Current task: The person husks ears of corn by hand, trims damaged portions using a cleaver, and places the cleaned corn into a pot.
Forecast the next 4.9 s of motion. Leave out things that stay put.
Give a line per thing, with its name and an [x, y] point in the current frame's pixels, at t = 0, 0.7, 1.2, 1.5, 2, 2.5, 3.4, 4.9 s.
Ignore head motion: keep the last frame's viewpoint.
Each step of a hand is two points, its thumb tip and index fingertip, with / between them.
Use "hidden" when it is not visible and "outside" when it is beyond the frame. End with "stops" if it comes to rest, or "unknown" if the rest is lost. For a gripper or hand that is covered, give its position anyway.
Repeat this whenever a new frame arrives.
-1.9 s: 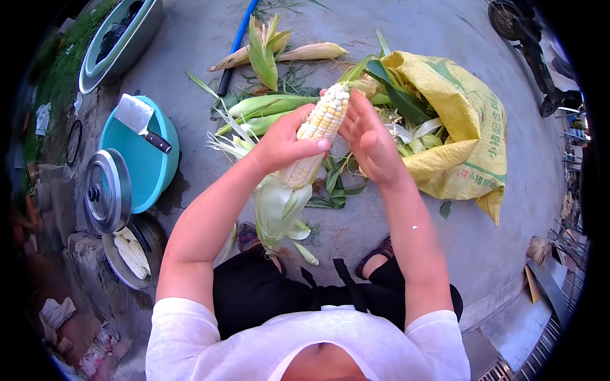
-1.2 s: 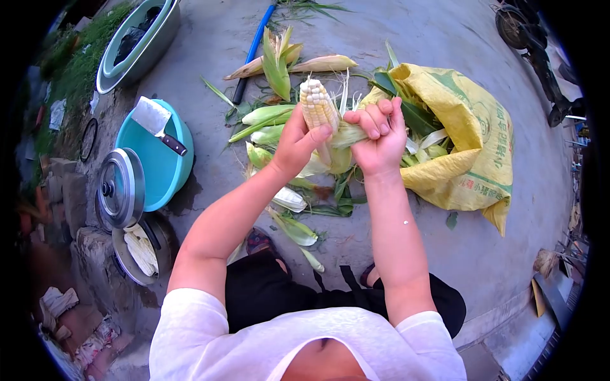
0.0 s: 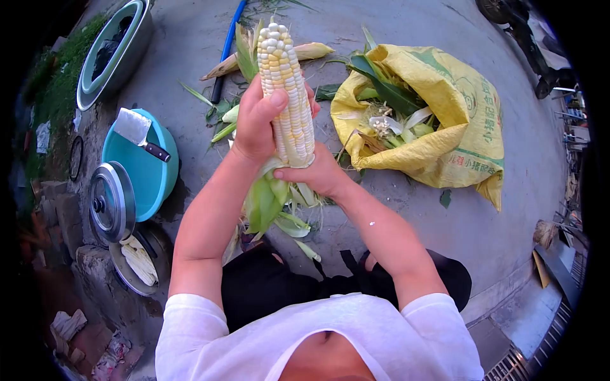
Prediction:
ear of white and yellow corn: [288, 98] [300, 101] [227, 96] [234, 96] [255, 91] [239, 109] [160, 194] [341, 116]
steel cleaver with dark handle: [137, 130] [137, 130] [137, 130] [137, 130] [137, 130] [137, 130] [137, 130] [317, 28]
bunch of pale green corn husks: [274, 195] [299, 190] [354, 90] [397, 122] [403, 123] stops
thin pale strip of corn husk: hidden hidden hidden [246, 162] [322, 182] [403, 126] hidden hidden
left hand: [279, 91]/[298, 72] [315, 90]/[304, 84] [199, 78]/[222, 75] [198, 74]/[229, 70] [228, 66]/[244, 61] [201, 85]/[242, 75] [139, 189]/[153, 163] [316, 121]/[361, 83]
right hand: [279, 174]/[279, 143] [294, 169]/[295, 150] [359, 90]/[356, 81] [419, 147]/[411, 124] [293, 141]/[284, 144] [405, 119]/[409, 109] [209, 168]/[192, 136] [318, 59]/[329, 23]

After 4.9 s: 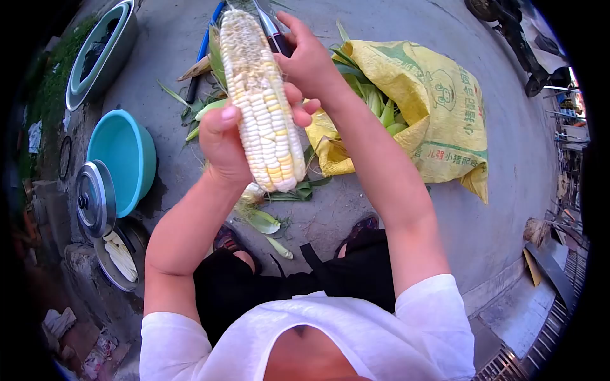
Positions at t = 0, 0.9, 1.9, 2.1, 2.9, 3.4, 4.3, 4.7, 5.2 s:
ear of white and yellow corn: [260, 103] [329, 74] [331, 95] [339, 92] [329, 94] [340, 90] [342, 101] [346, 103] [348, 123]
steel cleaver with dark handle: [269, 24] [299, 108] [278, 161] [272, 158] [272, 124] [300, 69] [367, 63] [334, 57] [401, 81]
left hand: [227, 109]/[288, 69] [319, 103]/[333, 98] [331, 109]/[349, 112] [332, 103]/[355, 108] [327, 120]/[338, 117] [351, 122]/[347, 116] [354, 115]/[334, 97] [358, 114]/[352, 101] [351, 115]/[360, 125]
right hand: [261, 53]/[279, 18] [397, 148]/[400, 112] [368, 180]/[363, 136] [366, 181]/[366, 138] [361, 176]/[368, 136] [359, 157]/[364, 116] [369, 124]/[368, 108] [361, 133]/[367, 105] [391, 128]/[392, 116]

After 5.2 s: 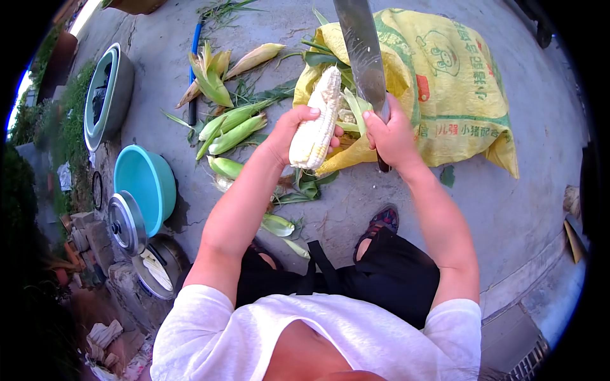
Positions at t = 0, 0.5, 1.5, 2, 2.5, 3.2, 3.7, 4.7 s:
ear of white and yellow corn: [317, 120] [322, 114] [315, 137] [356, 150] [353, 126] [319, 106] [291, 138] [259, 106]
steel cleaver with dark handle: [366, 57] [372, 47] [386, 38] [386, 29] [376, 27] [381, 43] [358, 45] [353, 45]
left hand: [314, 112]/[336, 118] [318, 137]/[345, 112] [260, 156]/[354, 152] [290, 207]/[379, 160] [332, 187]/[357, 118] [326, 132]/[309, 85] [343, 157]/[300, 99] [212, 87]/[254, 63]
right hand: [365, 115]/[367, 100] [352, 122]/[364, 91] [367, 114]/[376, 94] [371, 116]/[381, 95] [365, 113]/[373, 100] [361, 129]/[367, 94] [371, 100]/[356, 97] [349, 104]/[348, 79]

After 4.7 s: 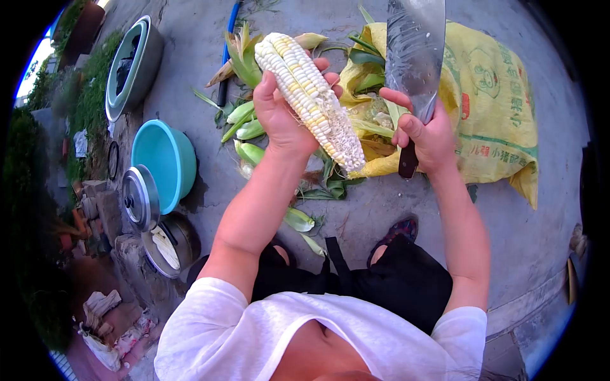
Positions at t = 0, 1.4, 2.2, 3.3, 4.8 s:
ear of white and yellow corn: [309, 101] [340, 112] [348, 137] [338, 135] [329, 150]
steel cleaver with dark handle: [416, 55] [284, 140] [392, 87] [370, 97] [323, 114]
left hand: [260, 73]/[307, 54] [332, 137]/[348, 144] [348, 137]/[358, 139] [331, 121]/[355, 140] [325, 114]/[352, 144]
right hand: [407, 118]/[401, 88] [366, 173]/[360, 137] [396, 145]/[403, 128] [392, 156]/[399, 137] [374, 164]/[380, 134]

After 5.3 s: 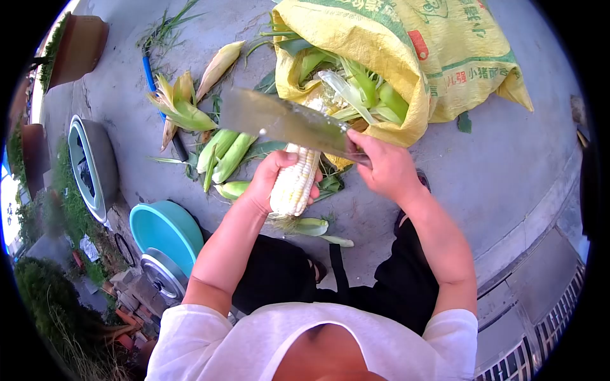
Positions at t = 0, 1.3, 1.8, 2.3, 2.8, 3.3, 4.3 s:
ear of white and yellow corn: [298, 167] [284, 217] [282, 219] [280, 193] [285, 215] [291, 160] [293, 121]
steel cleaver with dark handle: [288, 124] [359, 58] [362, 59] [367, 94] [288, 126] [226, 231] [246, 177]
left hand: [288, 154]/[317, 160] [252, 287]/[310, 217] [256, 283]/[306, 211] [281, 220]/[294, 174] [289, 211]/[299, 177] [281, 205]/[299, 190] [297, 160]/[312, 150]
right hand: [360, 159]/[358, 132] [377, 141]/[378, 124] [373, 142]/[377, 130] [361, 188]/[366, 191] [336, 221]/[326, 197] [316, 220]/[296, 192] [337, 173]/[321, 147]

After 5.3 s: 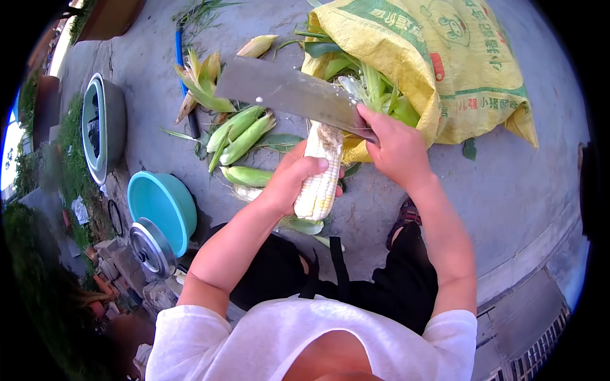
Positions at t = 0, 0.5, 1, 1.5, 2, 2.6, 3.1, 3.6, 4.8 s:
ear of white and yellow corn: [321, 164] [316, 167] [297, 198] [296, 241] [296, 235] [251, 145] [284, 141] [327, 184] [341, 168]
steel cleaver with dark handle: [295, 95] [299, 93] [390, 67] [360, 105] [367, 114] [218, 221] [259, 199] [325, 153] [312, 131]
left hand: [323, 161]/[332, 147] [325, 186]/[321, 142] [254, 222]/[331, 200] [272, 295]/[315, 224] [287, 293]/[302, 213] [268, 213]/[283, 179] [284, 180]/[305, 178] [314, 151]/[346, 162] [342, 158]/[357, 156]
right hand: [369, 139]/[363, 110] [379, 161]/[376, 124] [372, 149]/[379, 132] [332, 213]/[344, 164] [332, 226]/[345, 170] [325, 218]/[295, 196] [344, 189]/[322, 167] [384, 178]/[381, 154] [377, 163]/[374, 137]

